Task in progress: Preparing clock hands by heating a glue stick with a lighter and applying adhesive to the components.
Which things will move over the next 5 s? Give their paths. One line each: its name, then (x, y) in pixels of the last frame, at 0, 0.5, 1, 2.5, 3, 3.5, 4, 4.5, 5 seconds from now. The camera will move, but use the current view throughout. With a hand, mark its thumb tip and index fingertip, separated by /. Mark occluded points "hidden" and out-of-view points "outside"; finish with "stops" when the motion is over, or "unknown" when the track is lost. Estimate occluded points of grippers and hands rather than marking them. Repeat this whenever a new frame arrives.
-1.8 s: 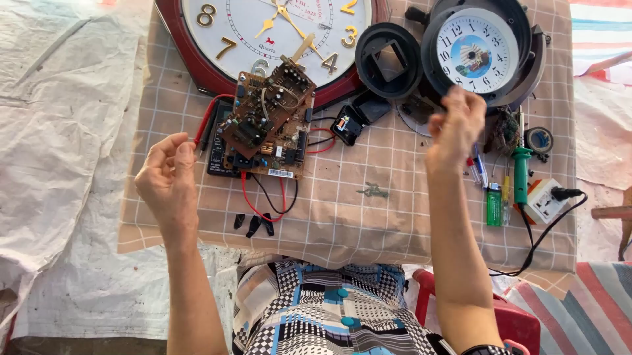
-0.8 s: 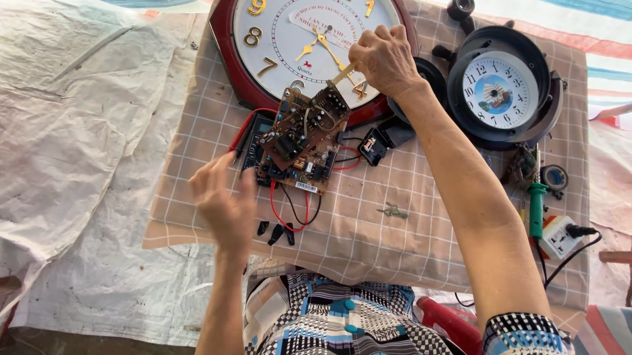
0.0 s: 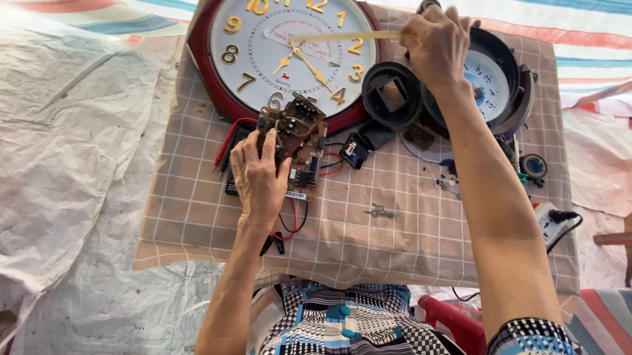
long yellowish glue stick: (351, 35) (315, 167) (360, 181) (344, 217) (338, 232) (343, 220) (343, 224) (335, 219) (333, 235)
left hand: (288, 158)/(272, 129) (380, 187)/(381, 181) (377, 182)/(382, 184) (391, 216)/(392, 217) (396, 226)/(393, 219) (385, 220)/(387, 219) (399, 223)/(398, 215) (389, 217)/(393, 211) (397, 234)/(397, 229)
right hand: (401, 32)/(408, 37) (383, 199)/(380, 193) (446, 201)/(428, 191) (412, 222)/(415, 219) (414, 220)/(417, 224) (447, 215)/(443, 217) (418, 226)/(413, 215) (424, 213)/(414, 219) (426, 212)/(413, 230)

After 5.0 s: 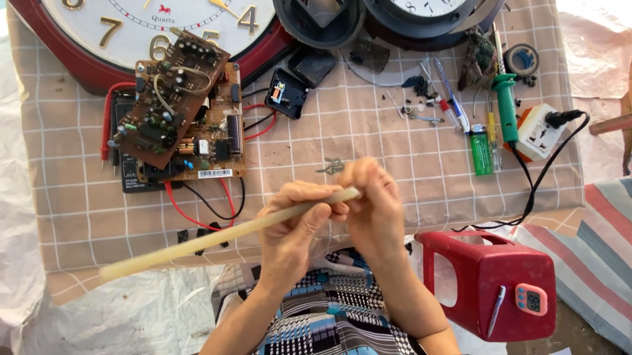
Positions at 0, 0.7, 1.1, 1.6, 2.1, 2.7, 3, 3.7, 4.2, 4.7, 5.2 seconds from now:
long yellowish glue stick: (232, 234) (243, 220) (245, 213) (151, 227) (145, 231) (192, 204) (194, 198) (193, 200) (179, 204) (173, 204) (240, 188)
green lighter: (480, 151) (480, 151) (480, 151) (480, 151) (480, 151) (480, 151) (480, 151) (480, 151) (491, 135) (479, 147) (465, 165)
small silver screwdriver: (426, 119) (426, 119) (426, 119) (426, 119) (437, 116) (453, 111) (451, 110) (412, 118) (419, 130) stops
yellow tester screwdriver: (493, 135) (493, 135) (493, 135) (493, 135) (493, 135) (493, 135) (493, 135) (493, 135) (493, 135) (493, 135) (485, 122)
left hand: (333, 205)/(333, 196) (335, 208)/(335, 201) (330, 218)/(336, 208) (247, 206)/(250, 198) (224, 199)/(224, 192) (292, 177)/(291, 171) (284, 170)/(287, 166) (283, 170)/(287, 167) (260, 174)/(258, 168) (263, 172)/(260, 167) (325, 178)/(324, 174)
right hand: (374, 161)/(362, 189) (367, 192)/(354, 198) (368, 195)/(356, 208) (448, 127)/(437, 155) (428, 119)/(437, 122) (447, 106)/(446, 103) (450, 108)/(448, 102) (416, 121)/(418, 122) (482, 133)/(499, 124) (477, 147)/(487, 129) (472, 163)/(471, 140)

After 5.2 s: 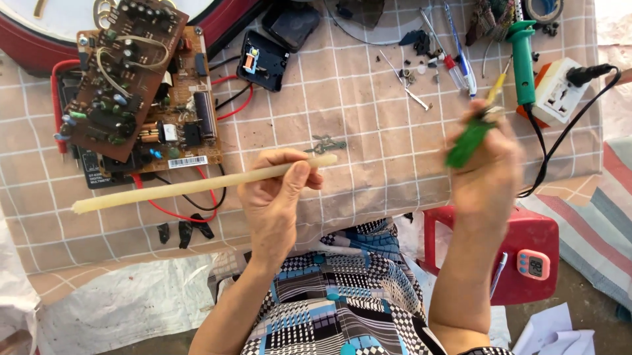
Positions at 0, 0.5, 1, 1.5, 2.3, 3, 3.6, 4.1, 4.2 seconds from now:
long yellowish glue stick: (205, 184) (235, 186) (203, 192) (222, 192) (223, 191) (223, 191) (227, 192) (231, 162) (497, 225)
green lighter: (470, 139) (381, 177) (404, 170) (370, 185) (364, 189) (361, 187) (362, 190) (402, 123) (402, 123)
yellow tester screwdriver: (497, 87) (486, 98) stops
left hand: (305, 165)/(305, 160) (329, 174)/(328, 170) (295, 172)/(298, 167) (325, 184)/(324, 178) (326, 180)/(326, 176) (325, 180)/(324, 176) (329, 182)/(329, 178) (361, 159)/(346, 165) (371, 161)/(369, 158)
right hand: (478, 135)/(478, 107) (411, 165)/(358, 176) (416, 164)/(412, 148) (398, 166)/(355, 196) (371, 169)/(350, 199) (366, 165)/(344, 197) (367, 172)/(347, 202) (385, 135)/(415, 104) (369, 175)/(409, 115)

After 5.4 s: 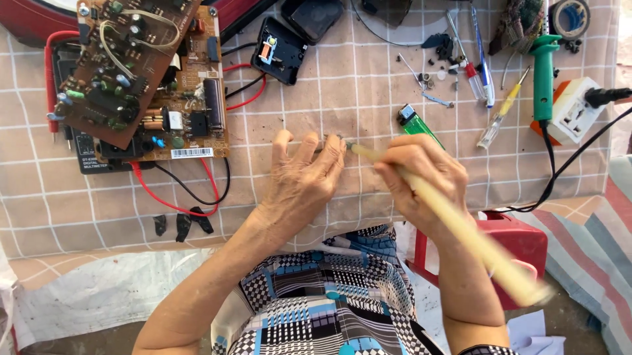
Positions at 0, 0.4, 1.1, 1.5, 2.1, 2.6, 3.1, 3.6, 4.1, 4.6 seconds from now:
long yellowish glue stick: (446, 215) (485, 154) (482, 168) (490, 171) (492, 174) (495, 179) (488, 221) (437, 259) (435, 266) (500, 169)
black ornate clock hand: hidden hidden hidden hidden (354, 149) (353, 143) (358, 157) (354, 154) (355, 163) (360, 169)
left hand: (335, 151)/(341, 147) (333, 155)/(338, 151) (336, 153)/(338, 151) (336, 145)/(340, 146) (335, 144)/(341, 144) (352, 150)/(347, 153) (359, 167)/(357, 155) (354, 162)/(353, 156) (349, 170)/(347, 150) (364, 178)/(355, 154)
right hand: (377, 159)/(383, 159) (421, 132)/(415, 146) (430, 143)/(416, 153) (455, 146)/(432, 152) (456, 147)/(435, 153) (473, 162)/(451, 162) (455, 191)/(448, 187) (394, 206)/(404, 207) (400, 214)/(403, 216) (406, 182)/(395, 207)

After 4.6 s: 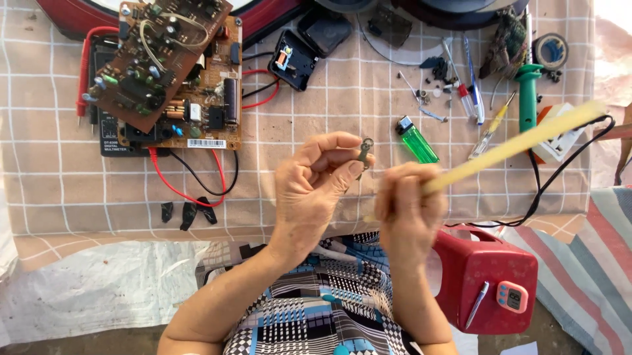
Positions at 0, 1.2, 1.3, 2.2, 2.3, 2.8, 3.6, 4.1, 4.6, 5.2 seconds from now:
long yellowish glue stick: (486, 160) (470, 139) (474, 139) (441, 130) (453, 121) (427, 118) (411, 122) (391, 111) (401, 116) (389, 120)
black ornate clock hand: (363, 156) (359, 161) (359, 161) (356, 165) (361, 166) hidden hidden (351, 146) (350, 167) (346, 167)
black ornate clock hand: hidden (375, 167) (378, 167) (369, 175) (370, 176) (369, 170) (367, 162) (359, 148) (367, 155) (372, 151)
left hand: (366, 163)/(359, 141) (355, 168)/(349, 135) (357, 170)/(348, 136) (351, 169)/(337, 127) (355, 170)/(343, 130) (363, 181)/(362, 137) (368, 172)/(348, 128) (350, 154)/(346, 131) (356, 153)/(345, 139) (348, 150)/(341, 132)
right hand: (404, 171)/(393, 194) (382, 182)/(388, 180) (385, 183)/(390, 180) (379, 183)/(381, 174) (387, 175)/(391, 157) (370, 156)/(374, 156) (363, 171)/(368, 169) (354, 152)/(358, 152) (363, 162)/(367, 162) (366, 158)/(356, 158)

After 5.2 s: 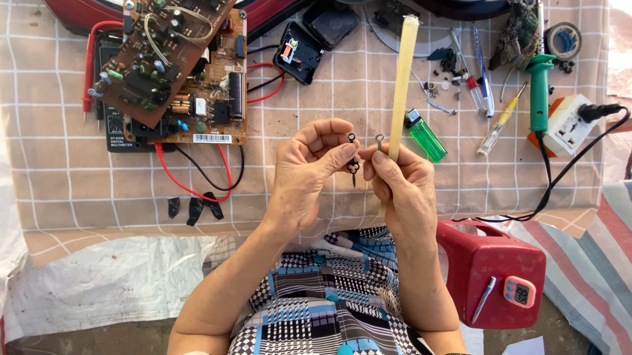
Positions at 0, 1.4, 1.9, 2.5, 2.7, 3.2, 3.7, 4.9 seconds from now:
long yellowish glue stick: (397, 113) (414, 114) (415, 119) (439, 130) (437, 123) (427, 119) (422, 118) (461, 94)
black ornate clock hand: (353, 162) (359, 159) (356, 167) (357, 168) (356, 168) (360, 171) hidden (338, 153)
black ornate clock hand: (379, 145) (369, 154) (372, 153) (385, 164) (378, 157) (372, 156) hidden (358, 139)
left hand: (355, 145)/(348, 126) (362, 155)/(354, 130) (360, 156)/(354, 129) (360, 154)/(354, 132) (362, 157)/(356, 132) (368, 162)/(364, 144) (371, 153)/(368, 143) (342, 116)/(342, 119)
right hand: (373, 153)/(363, 153) (372, 157)/(379, 158) (380, 158)/(382, 160) (368, 162)/(383, 162) (377, 159)/(386, 158) (368, 156)/(380, 156) (366, 155)/(378, 155) (400, 141)/(404, 137)

